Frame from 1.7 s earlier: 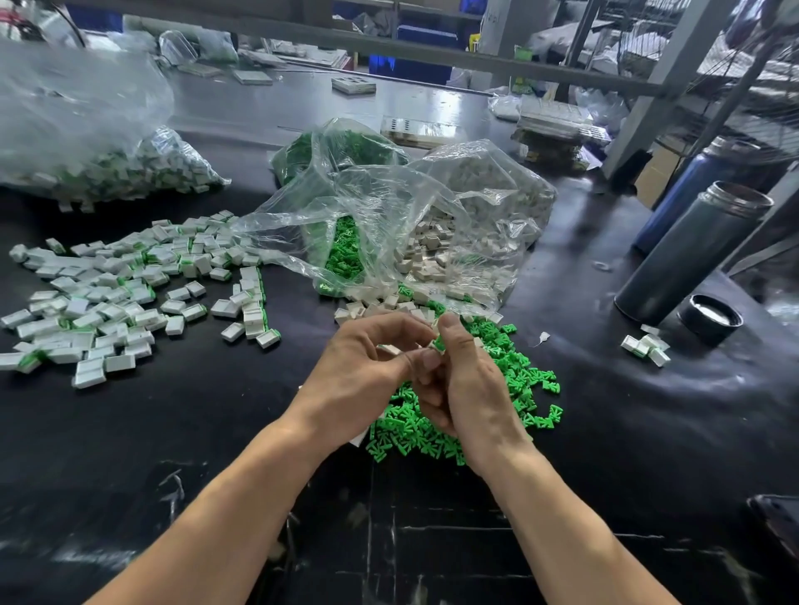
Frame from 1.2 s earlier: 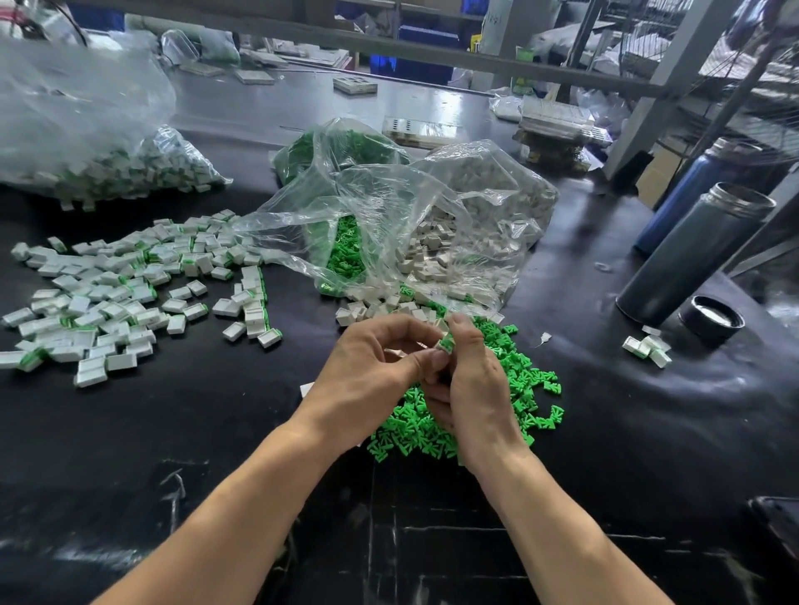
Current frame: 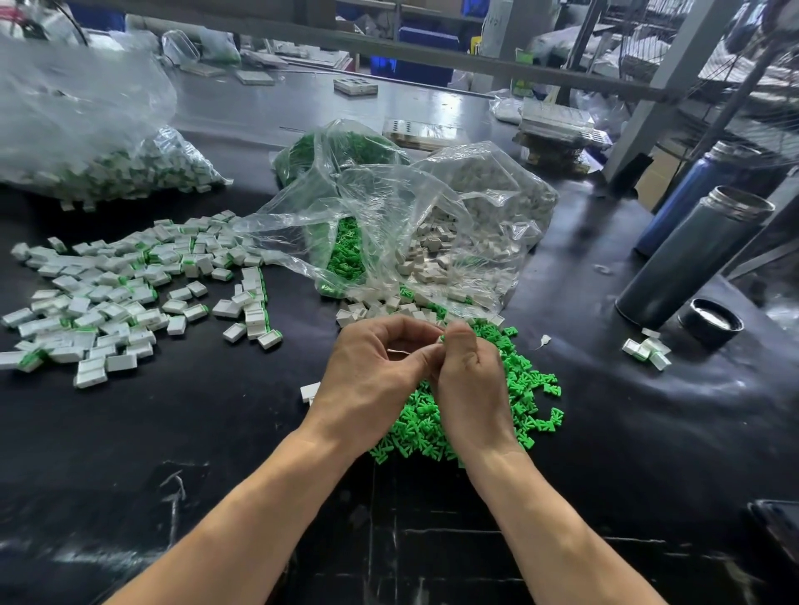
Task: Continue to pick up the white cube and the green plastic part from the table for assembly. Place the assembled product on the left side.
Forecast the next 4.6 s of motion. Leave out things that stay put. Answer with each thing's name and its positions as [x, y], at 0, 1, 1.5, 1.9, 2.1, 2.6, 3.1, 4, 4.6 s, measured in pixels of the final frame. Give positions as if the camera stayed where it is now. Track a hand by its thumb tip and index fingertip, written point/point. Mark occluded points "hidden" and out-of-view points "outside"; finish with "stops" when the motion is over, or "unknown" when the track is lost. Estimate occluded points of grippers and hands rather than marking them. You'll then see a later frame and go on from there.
white cube with green insert: [441, 339] [418, 339] [339, 330] [283, 324] [257, 321] stops
white plastic cube: hidden hidden [374, 404] [374, 404] [377, 394] [385, 370] [393, 345] [417, 345] [421, 343]
green plastic clip: hidden hidden hidden hidden hidden hidden [432, 357] [431, 343] [446, 327]
left hand: [447, 349]/[448, 343] [424, 351]/[421, 336] [279, 327]/[275, 319] [326, 343]/[320, 341] [394, 417]/[391, 397] [392, 389]/[386, 383] [403, 361]/[403, 335] [431, 361]/[425, 339] [433, 359]/[425, 339]
right hand: [455, 314]/[401, 344] [430, 330]/[428, 342] [437, 332]/[435, 354] [430, 338]/[428, 354] [428, 341]/[426, 360] [410, 392]/[417, 382] [438, 348]/[438, 352] [435, 347]/[428, 340] [451, 329]/[450, 329]

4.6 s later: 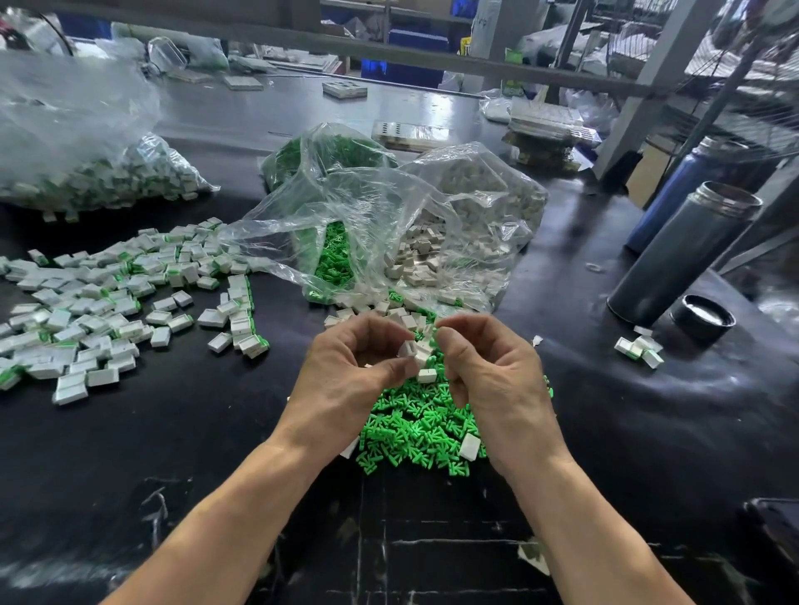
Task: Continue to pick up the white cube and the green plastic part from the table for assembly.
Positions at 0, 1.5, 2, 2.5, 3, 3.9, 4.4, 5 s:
white plastic cube: [408, 349] [396, 362] [401, 370] [401, 357] [400, 362] [427, 355] stops
green plastic clip: [433, 332] [402, 355] [408, 367] [406, 352] [414, 351] [431, 349] hidden hidden
left hand: [421, 364]/[411, 345] [407, 377]/[396, 358] [407, 376]/[409, 361] [406, 363]/[405, 351] [399, 376]/[407, 360] [438, 360]/[432, 354] stops
right hand: [438, 334]/[437, 333] [411, 351]/[410, 355] [412, 369]/[413, 367] [413, 354]/[412, 353] [407, 365]/[405, 367] [444, 321]/[385, 362] [456, 330]/[400, 355] [453, 328]/[401, 364]

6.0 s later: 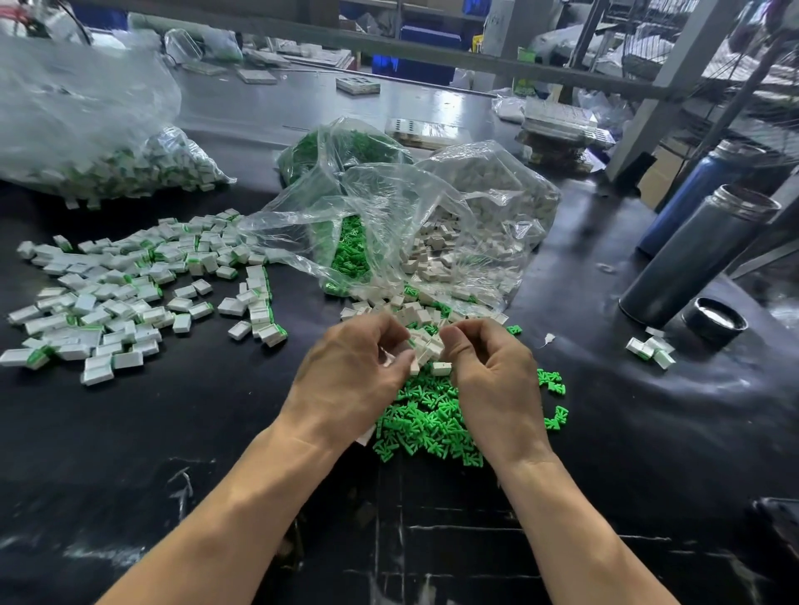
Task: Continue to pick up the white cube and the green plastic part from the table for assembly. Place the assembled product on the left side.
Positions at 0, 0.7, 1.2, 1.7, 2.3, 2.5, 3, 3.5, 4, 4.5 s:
white plastic cube: [406, 349] hidden hidden hidden [281, 340] stops
white plastic cube: hidden hidden hidden [369, 362] [413, 327] [413, 333] [416, 341] [418, 345] [420, 357] [417, 358]
green plastic clip: hidden hidden hidden hidden [429, 331] [432, 328] [425, 339] [426, 343] [424, 358] hidden
left hand: [417, 351]/[411, 343] [301, 329]/[299, 316] [366, 362]/[369, 356] [375, 363]/[364, 358] [411, 328]/[408, 323] [415, 333]/[410, 331] [416, 346]/[412, 344] [419, 350]/[413, 346] [411, 364]/[418, 360] [408, 361]/[419, 355]
right hand: [443, 326]/[443, 340] [431, 356]/[435, 363] [408, 384]/[417, 375] [410, 386]/[427, 383] [431, 340]/[433, 328] [434, 334]/[440, 323] [425, 348]/[424, 336] [427, 345]/[425, 339] [426, 360]/[424, 361] [424, 358]/[420, 356]

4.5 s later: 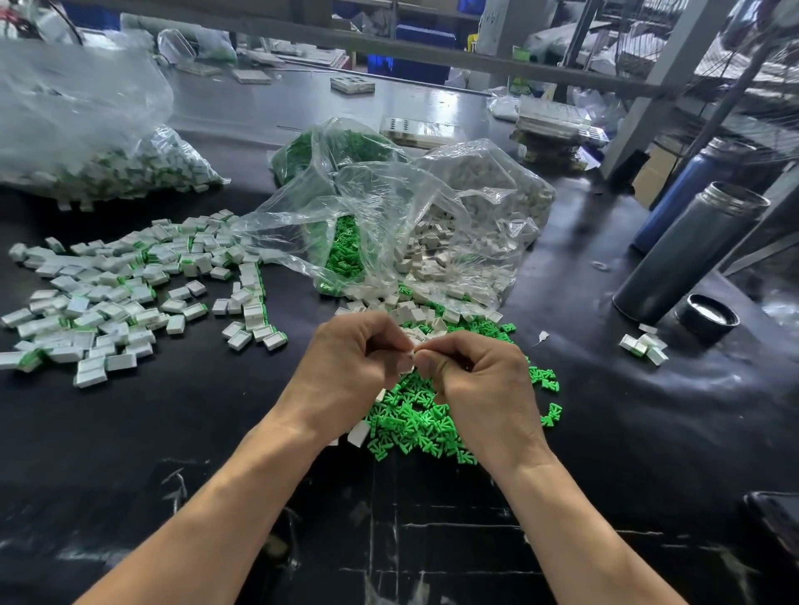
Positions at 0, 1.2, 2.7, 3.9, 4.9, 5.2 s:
white plastic cube: [411, 357] [445, 348] [420, 339] hidden [263, 332] [263, 332]
white plastic cube: hidden hidden hidden hidden [372, 345] [376, 328]
left hand: [402, 360]/[412, 354] [454, 354]/[448, 350] [438, 346]/[427, 332] [303, 318]/[303, 303] [377, 343]/[367, 346] [381, 328]/[371, 328]
right hand: [418, 357]/[413, 355] [465, 324]/[417, 344] [430, 326]/[427, 335] [444, 362]/[448, 366] [410, 373]/[427, 370] [418, 366]/[427, 359]

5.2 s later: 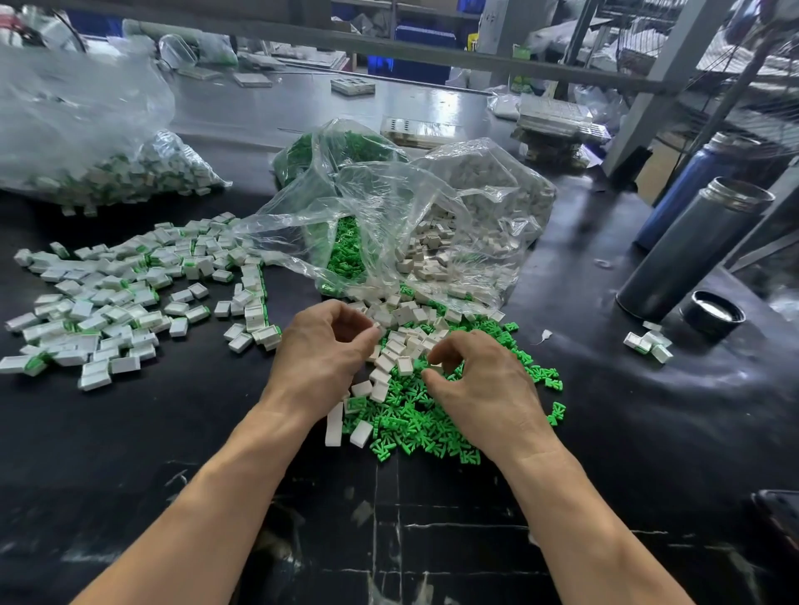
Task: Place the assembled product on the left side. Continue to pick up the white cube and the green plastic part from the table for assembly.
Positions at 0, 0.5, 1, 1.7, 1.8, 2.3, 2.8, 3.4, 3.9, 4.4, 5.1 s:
white plastic cube: [377, 328] [401, 325] [413, 332] [411, 337] [413, 339] [413, 339] [414, 340] [413, 355] [412, 357] [415, 350] [445, 342]
green plastic clip: [422, 365] [411, 342] [426, 327] [422, 326] [421, 329] [421, 335] [422, 336] [418, 351] hidden hidden [450, 334]
left hand: [382, 328]/[372, 328] [406, 333]/[395, 327] [409, 340]/[404, 332] [419, 344]/[415, 338] [419, 346]/[417, 339] [415, 345]/[416, 340] [412, 348]/[417, 340] [407, 363]/[419, 354] [399, 365]/[418, 355] [405, 359]/[416, 350] [447, 349]/[447, 342]
right hand: [420, 366]/[429, 358] [409, 353]/[419, 341] [434, 323]/[436, 331] [431, 322]/[435, 331] [429, 326]/[433, 333] [426, 339]/[431, 342] [425, 341]/[429, 339] [420, 356]/[423, 359] [417, 358]/[422, 362] [421, 351]/[420, 354] [463, 308]/[405, 354]

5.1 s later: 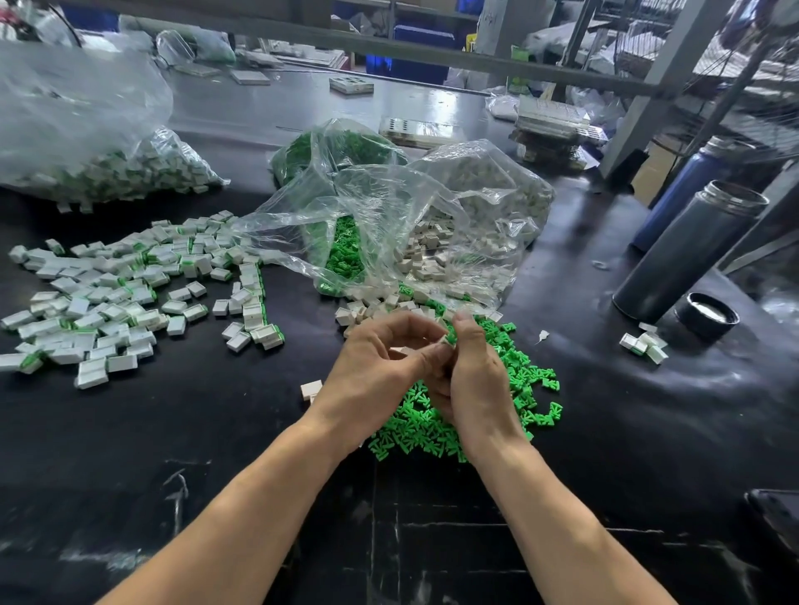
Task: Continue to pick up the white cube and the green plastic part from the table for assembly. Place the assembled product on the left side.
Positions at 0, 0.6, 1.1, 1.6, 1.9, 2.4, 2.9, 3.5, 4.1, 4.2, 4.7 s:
white plastic cube: [444, 342] [440, 339] [439, 337] [440, 336] [426, 329] [422, 338] hidden hidden [266, 334] stops
green plastic clip: [449, 334] [446, 335] [440, 332] [434, 328] [431, 326] hidden hidden hidden hidden hidden hidden
left hand: [446, 349]/[446, 342] [447, 348]/[446, 342] [445, 344]/[451, 341] [445, 342]/[447, 339] [428, 334]/[427, 330] [436, 347]/[427, 337] [271, 311]/[268, 299] [266, 307]/[272, 297] [398, 391]/[371, 375] [398, 392]/[373, 377] [409, 353]/[389, 344]
right hand: [462, 309]/[404, 354] [459, 311]/[412, 350] [461, 316]/[416, 336] [462, 314]/[416, 342] [461, 300]/[438, 333] [429, 326]/[428, 336] [451, 323]/[452, 347] [459, 340]/[463, 350] [444, 366]/[456, 352] [446, 364]/[456, 352] [442, 358]/[447, 353]

